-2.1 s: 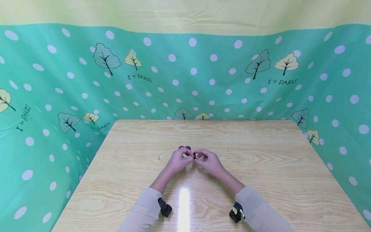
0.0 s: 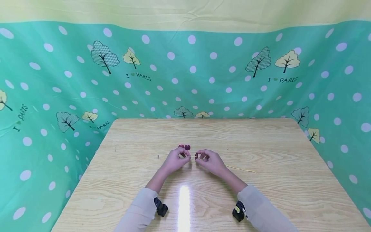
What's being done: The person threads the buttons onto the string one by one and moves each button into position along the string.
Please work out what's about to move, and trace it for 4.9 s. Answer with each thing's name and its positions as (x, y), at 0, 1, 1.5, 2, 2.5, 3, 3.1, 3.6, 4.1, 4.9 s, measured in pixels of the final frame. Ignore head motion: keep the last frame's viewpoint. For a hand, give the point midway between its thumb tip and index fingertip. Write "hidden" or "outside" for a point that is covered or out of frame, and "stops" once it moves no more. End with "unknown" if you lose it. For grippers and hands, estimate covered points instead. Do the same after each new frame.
dark maroon button: (197, 156) (197, 157) (198, 157) (199, 157) (200, 157) (201, 158) (201, 158) (201, 158) stops
right hand: (194, 159) (195, 159) (196, 159) (197, 159) (198, 159) (199, 159) (199, 159) (199, 160) stops

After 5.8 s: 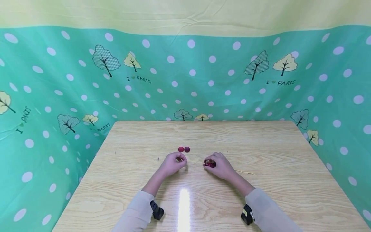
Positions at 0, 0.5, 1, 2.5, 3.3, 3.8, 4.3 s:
right hand: (203, 166) (204, 167) (204, 165) (190, 160) (189, 163) stops

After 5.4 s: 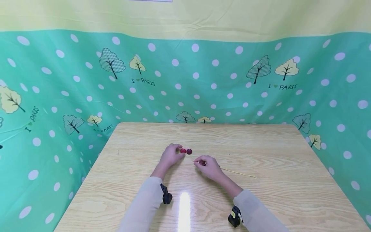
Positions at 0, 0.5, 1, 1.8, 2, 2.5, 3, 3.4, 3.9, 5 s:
bright red button: (183, 151) (183, 152) (183, 152) (184, 153) (185, 154) (186, 154) (187, 155) (189, 157) (191, 158) (193, 159)
left hand: (181, 151) (182, 152) (182, 154) (183, 155) (184, 156) (186, 156) (187, 158) (188, 159) stops

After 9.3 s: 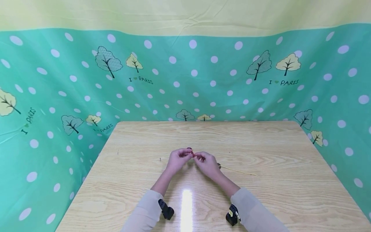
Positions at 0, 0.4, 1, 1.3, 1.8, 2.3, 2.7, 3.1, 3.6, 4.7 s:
bright red button: (193, 155) (193, 156) (193, 156) (193, 157) (195, 158) (196, 159) (196, 160) (198, 160) (199, 161) (202, 161)
right hand: (192, 159) (192, 158) (191, 159) (191, 160) (191, 161) (192, 162) (193, 163) (194, 163) (196, 163) (198, 164)

